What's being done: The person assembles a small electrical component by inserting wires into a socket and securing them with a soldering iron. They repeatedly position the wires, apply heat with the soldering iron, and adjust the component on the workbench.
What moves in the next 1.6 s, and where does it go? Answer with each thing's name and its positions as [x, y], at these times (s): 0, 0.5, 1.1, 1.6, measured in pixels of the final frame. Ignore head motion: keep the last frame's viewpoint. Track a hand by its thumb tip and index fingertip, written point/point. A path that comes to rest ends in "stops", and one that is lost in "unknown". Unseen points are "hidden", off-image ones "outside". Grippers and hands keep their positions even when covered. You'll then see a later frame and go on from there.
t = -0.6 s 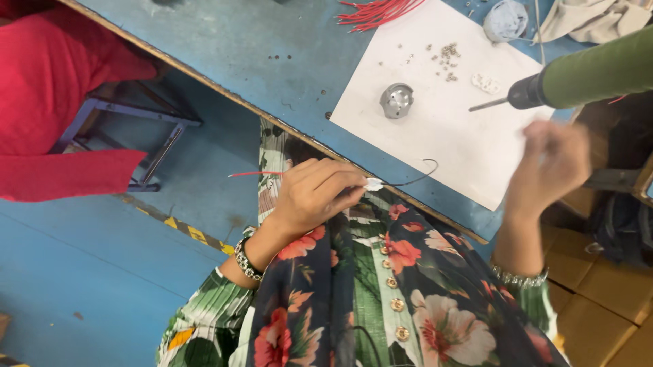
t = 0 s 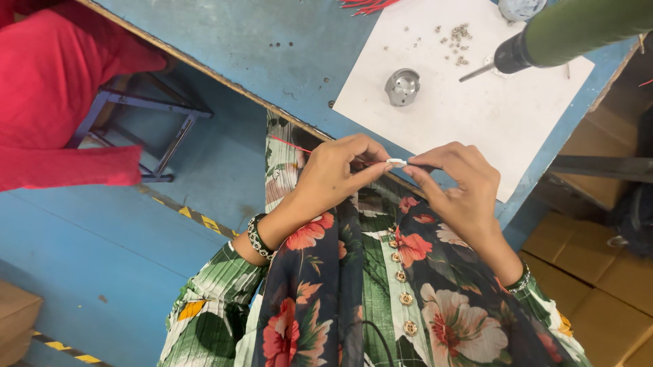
white LED holder with red and black wires: [397, 162] [396, 152] [399, 127] [404, 86]
left hand: [387, 167]/[381, 159] [385, 154]/[383, 149] [390, 125]/[395, 118] [398, 82]/[400, 80]
right hand: [410, 168]/[416, 159] [407, 156]/[411, 154] [410, 128]/[414, 132] [417, 89]/[426, 93]

